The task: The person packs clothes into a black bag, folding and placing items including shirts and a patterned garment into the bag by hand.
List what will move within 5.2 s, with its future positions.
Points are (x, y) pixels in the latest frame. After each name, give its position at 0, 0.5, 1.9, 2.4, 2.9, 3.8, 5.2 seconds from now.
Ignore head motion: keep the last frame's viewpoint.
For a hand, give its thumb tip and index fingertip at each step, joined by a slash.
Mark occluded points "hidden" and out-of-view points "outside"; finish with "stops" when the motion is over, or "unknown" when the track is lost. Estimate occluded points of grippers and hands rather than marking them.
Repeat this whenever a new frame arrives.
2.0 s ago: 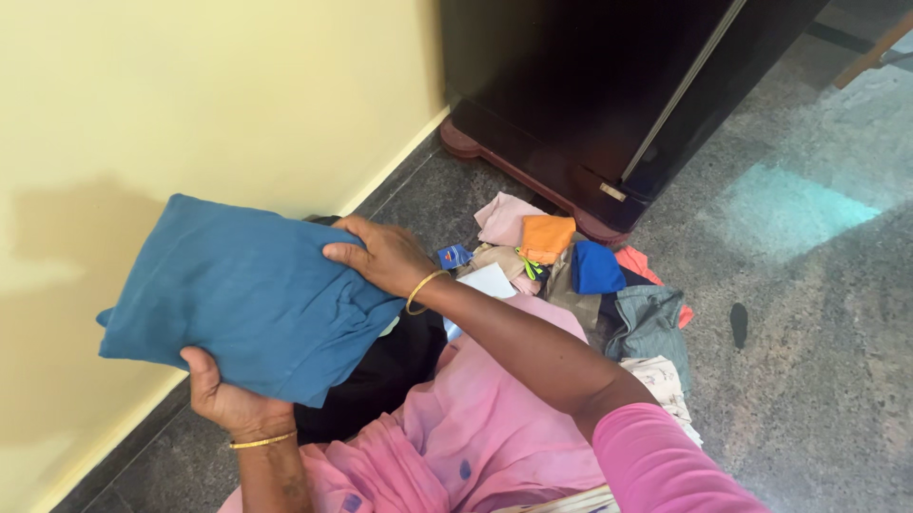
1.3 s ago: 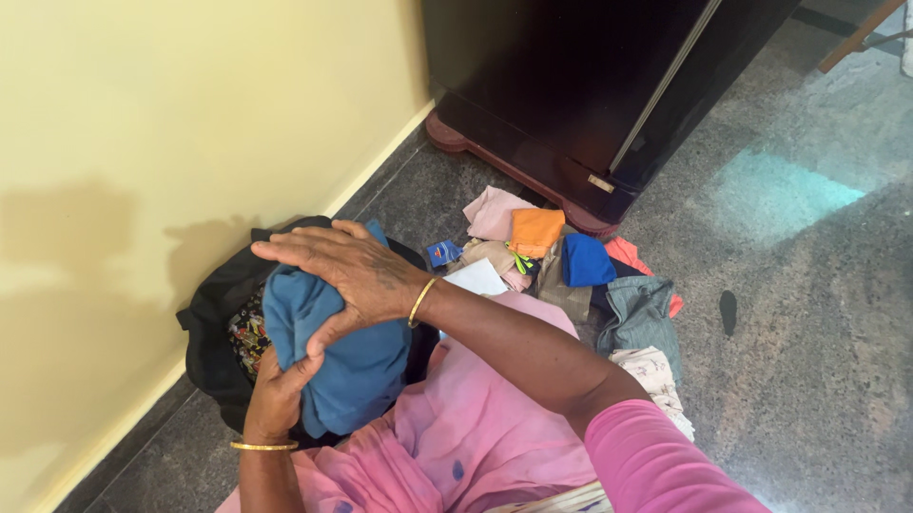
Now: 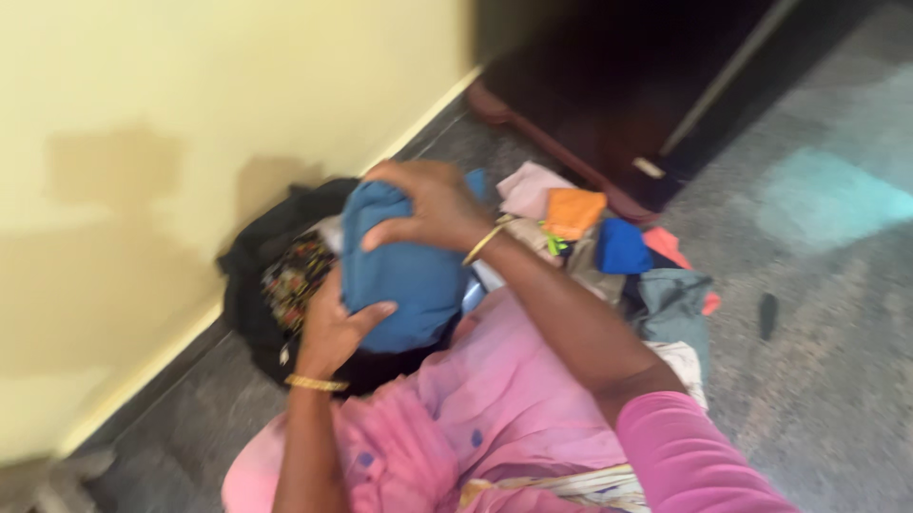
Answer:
folded teal-blue garment: (404, 271) (389, 280) (377, 202) (419, 204) (414, 219) (283, 255) (355, 344)
black zippered bag: (314, 282) (314, 282) (314, 282) (338, 291) (339, 289) (340, 280) (338, 279)
left hand: (393, 306)/(367, 259) (405, 317)/(381, 271) (349, 282)/(319, 260) (420, 334)/(386, 303) (400, 335)/(403, 335) (411, 362)/(413, 346) (391, 359)/(396, 358)
right hand: (367, 247)/(367, 187) (385, 222)/(390, 174) (409, 184)/(406, 146) (456, 169)/(449, 128) (453, 180)/(445, 141) (294, 249)/(291, 240) (346, 349)/(338, 345)

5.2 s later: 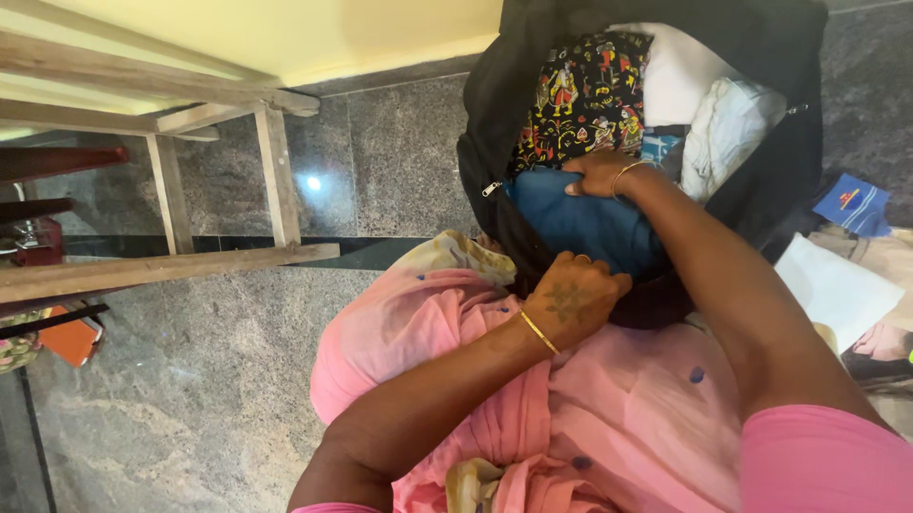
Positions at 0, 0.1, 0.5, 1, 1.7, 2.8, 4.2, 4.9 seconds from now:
left hand: (605, 292)/(610, 293) (605, 290)/(610, 291) (607, 291)/(609, 293) (616, 284)/(614, 288) (615, 287)/(614, 285) (613, 285)/(621, 281) (614, 291)/(619, 288) (623, 290)/(627, 278)
right hand: (567, 193)/(563, 175) (565, 192)/(559, 174) (631, 234)/(627, 229) (629, 242)/(618, 224) (587, 242)/(553, 219) (835, 126)/(818, 124) (669, 164)/(682, 136) (585, 144)/(616, 63)

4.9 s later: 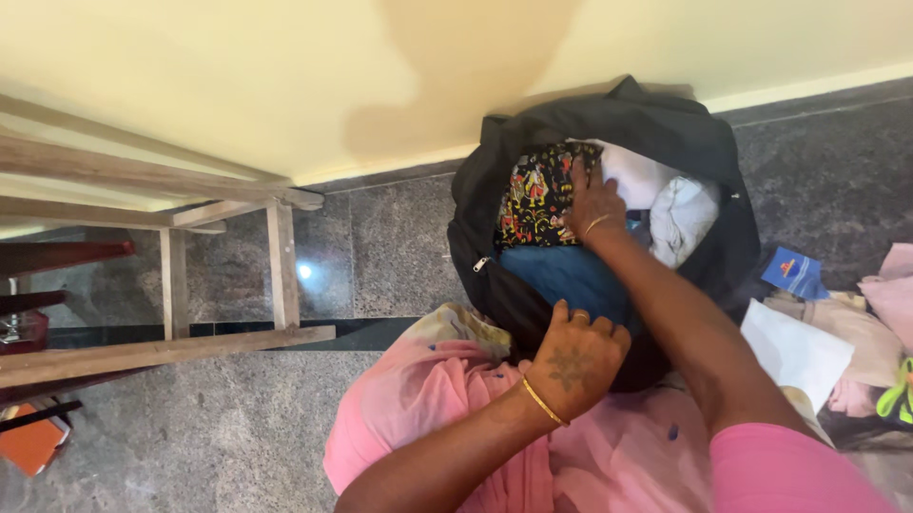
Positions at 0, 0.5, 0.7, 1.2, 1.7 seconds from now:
left hand: (607, 351)/(609, 340) (591, 348)/(595, 340) (593, 347)/(597, 340) (584, 352)/(591, 342) (598, 348)/(603, 335)
right hand: (562, 222)/(582, 157) (567, 204)/(562, 158) (575, 201)/(568, 154) (550, 235)/(540, 197) (570, 226)/(567, 170)

